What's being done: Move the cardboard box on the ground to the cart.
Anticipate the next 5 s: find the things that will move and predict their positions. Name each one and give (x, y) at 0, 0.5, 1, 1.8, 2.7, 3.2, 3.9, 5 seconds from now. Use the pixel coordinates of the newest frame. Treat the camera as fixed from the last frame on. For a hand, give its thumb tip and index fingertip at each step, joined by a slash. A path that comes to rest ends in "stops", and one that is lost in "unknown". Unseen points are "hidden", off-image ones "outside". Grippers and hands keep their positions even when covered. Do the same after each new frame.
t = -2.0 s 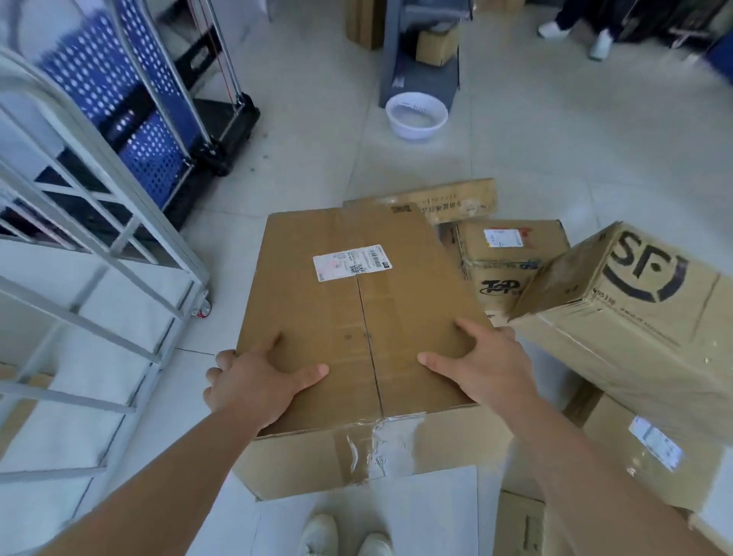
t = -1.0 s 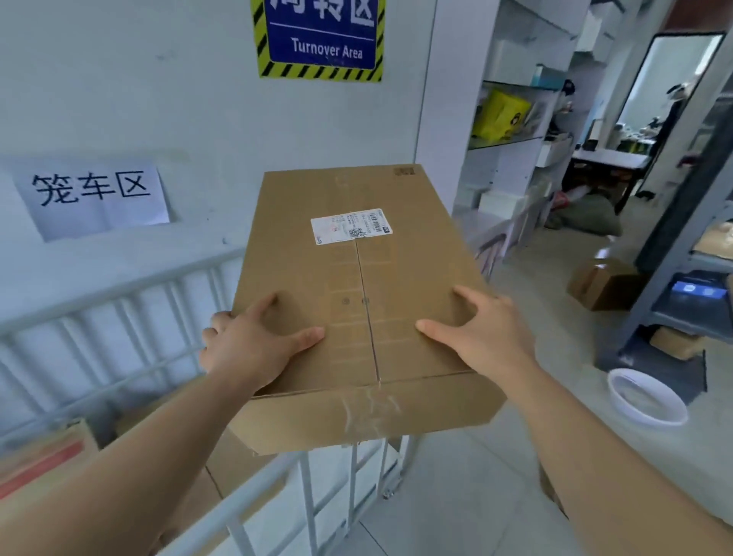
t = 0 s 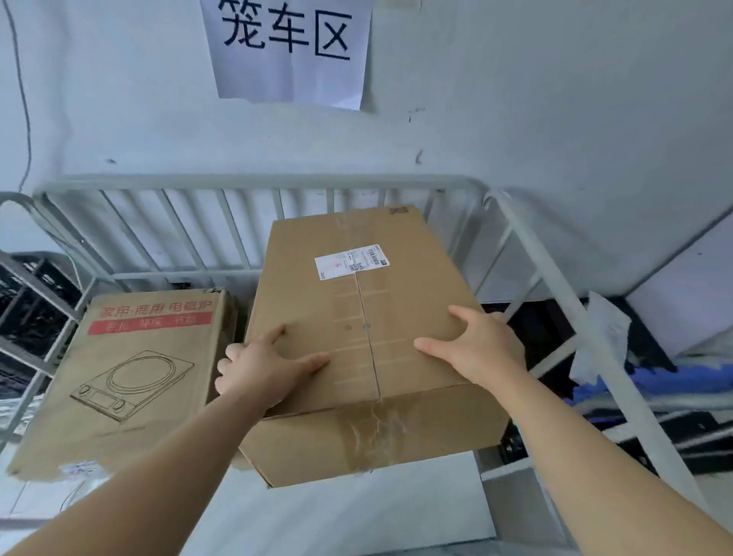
plain cardboard box with white label and corner QR code: (366, 327) (319, 362) (306, 360) (313, 359) (313, 359) hidden hidden hidden
left hand: (330, 351)/(283, 319) (276, 363)/(245, 344) (260, 394)/(232, 359) (279, 350)/(278, 339) outside unknown
right hand: (415, 338)/(451, 303) (336, 353)/(365, 331) (312, 392)/(342, 360) (339, 365)/(354, 353) unknown

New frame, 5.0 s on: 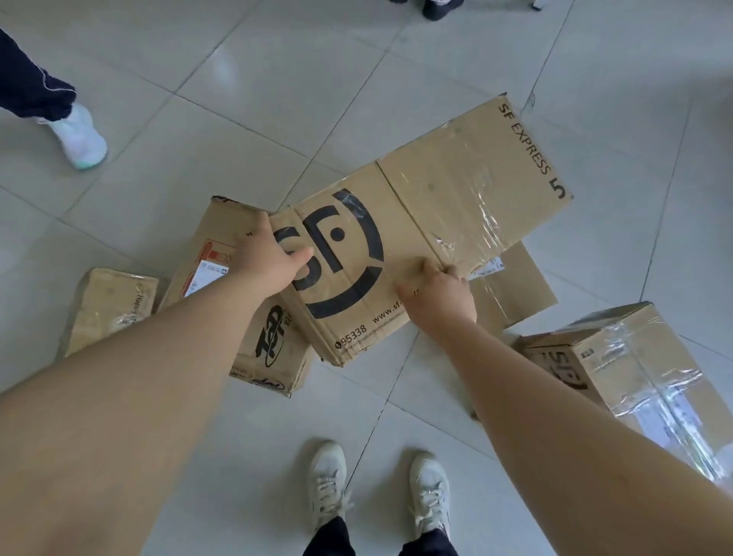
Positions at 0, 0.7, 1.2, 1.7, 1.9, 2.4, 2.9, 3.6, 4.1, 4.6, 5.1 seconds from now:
large taped SF Express cardboard box: (418, 224) (493, 314) (495, 331) (498, 314) (496, 313) (482, 330) outside hidden hidden hidden hidden
left hand: (310, 247)/(265, 214) (399, 362)/(395, 346) (430, 402)/(423, 372) (417, 335)/(404, 272) (420, 330)/(411, 261) (431, 360)/(393, 285) outside unknown
right hand: (401, 283)/(421, 271) (462, 348)/(476, 352) (490, 404)/(530, 383) (476, 392)/(536, 377) (481, 387)/(538, 371) (515, 389)/(562, 360) outside/(681, 432) unknown

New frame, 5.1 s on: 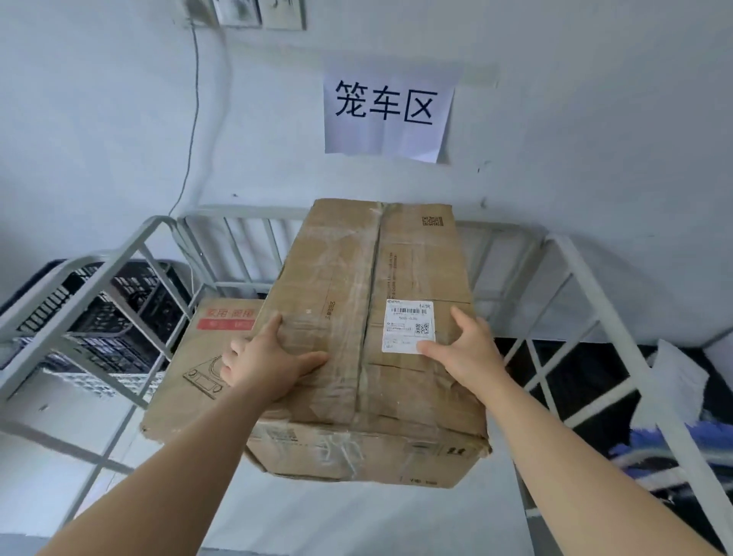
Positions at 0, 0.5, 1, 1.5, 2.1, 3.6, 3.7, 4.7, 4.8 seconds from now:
large taped SF Express cardboard box: (366, 332) (352, 334) (351, 322) (342, 324) stops
left hand: (329, 350)/(279, 310) (315, 341)/(281, 316) (312, 357)/(288, 323) (338, 321)/(334, 306) (565, 456)/(569, 414) unknown
right hand: (418, 343)/(454, 302) (382, 334)/(411, 306) (380, 346)/(406, 313) (402, 333)/(419, 319) (631, 510)/(649, 498) unknown

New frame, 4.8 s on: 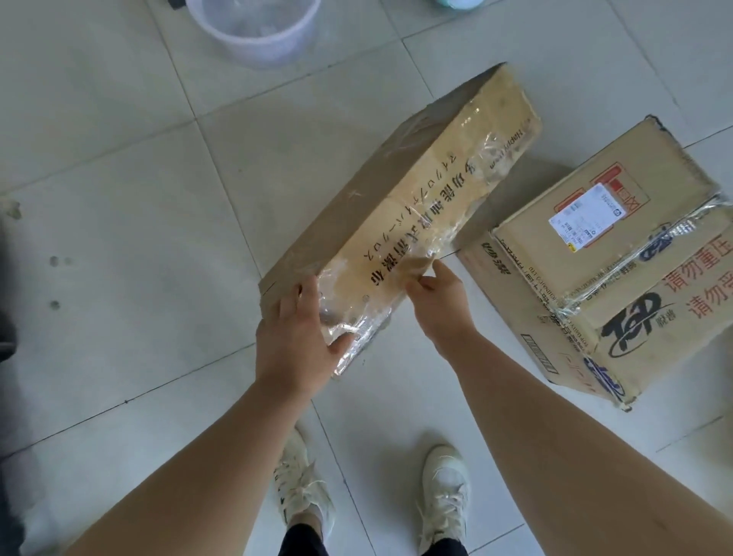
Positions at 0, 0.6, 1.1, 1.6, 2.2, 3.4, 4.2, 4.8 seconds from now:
flat cardboard box with black side lettering: (395, 218) (281, 166) (269, 233) (265, 250) (193, 265) hidden hidden hidden
left hand: (352, 332)/(311, 275) (228, 285)/(173, 219) (213, 336)/(196, 319) (245, 356)/(185, 331) (59, 372)/(22, 353) unknown
right hand: (412, 280)/(411, 267) (282, 237)/(297, 224) (291, 303)/(305, 274) (308, 314)/(325, 265) (207, 294)/(242, 236) unknown

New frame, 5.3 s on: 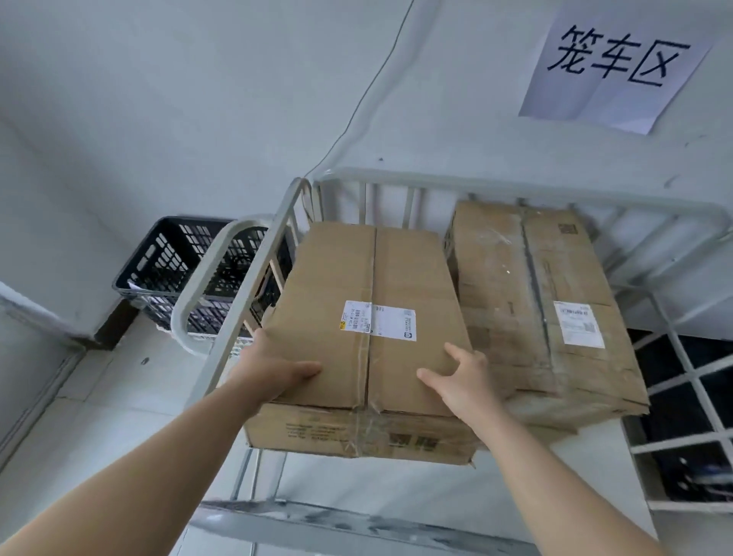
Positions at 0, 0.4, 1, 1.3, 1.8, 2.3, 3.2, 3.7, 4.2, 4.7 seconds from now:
flat cardboard box with black side lettering: (366, 332) (360, 350) (364, 324) (365, 323) (369, 318) (369, 318) hidden hidden hidden hidden
left hand: (327, 366)/(287, 340) (320, 369)/(289, 353) (330, 371)/(294, 346) (327, 371)/(294, 343) (395, 362)/(396, 341) outside unknown
right hand: (416, 369)/(444, 342) (395, 370)/(420, 350) (387, 369)/(413, 345) (389, 368)/(412, 348) (449, 395)/(469, 379) outside unknown

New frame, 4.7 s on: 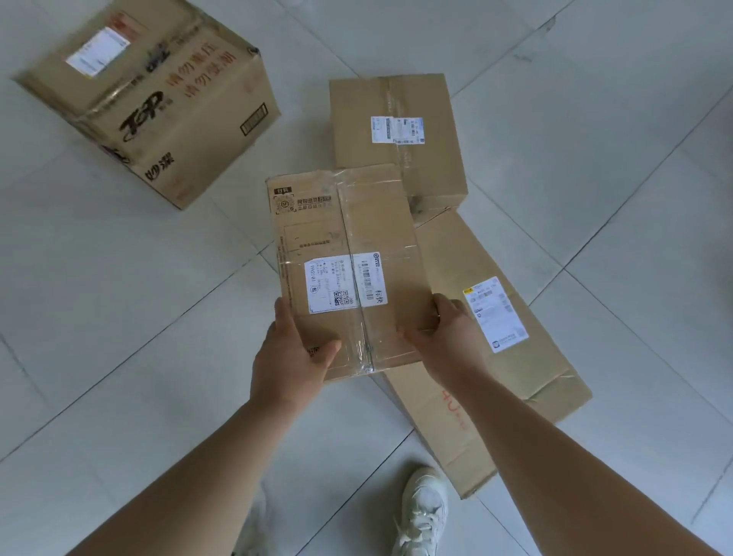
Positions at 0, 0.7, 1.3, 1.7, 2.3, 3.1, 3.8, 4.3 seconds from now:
small SF cardboard box with white labels: (347, 272) (216, 325) (230, 347) (230, 347) (230, 347) (230, 347) (230, 347) hidden
cardboard box with red 40 and green lettering: (493, 350) (493, 350) (493, 350) (493, 350) (423, 322) (375, 347) hidden hidden
left hand: (336, 337)/(292, 302) (201, 380)/(168, 357) (219, 366)/(205, 341) (351, 377)/(338, 347) (474, 440)/(424, 393) (394, 503)/(282, 432) unknown
right hand: (405, 327)/(423, 315) (249, 361)/(266, 350) (282, 357)/(291, 330) (422, 360)/(426, 329) (528, 394)/(533, 343) (502, 428)/(528, 350) unknown

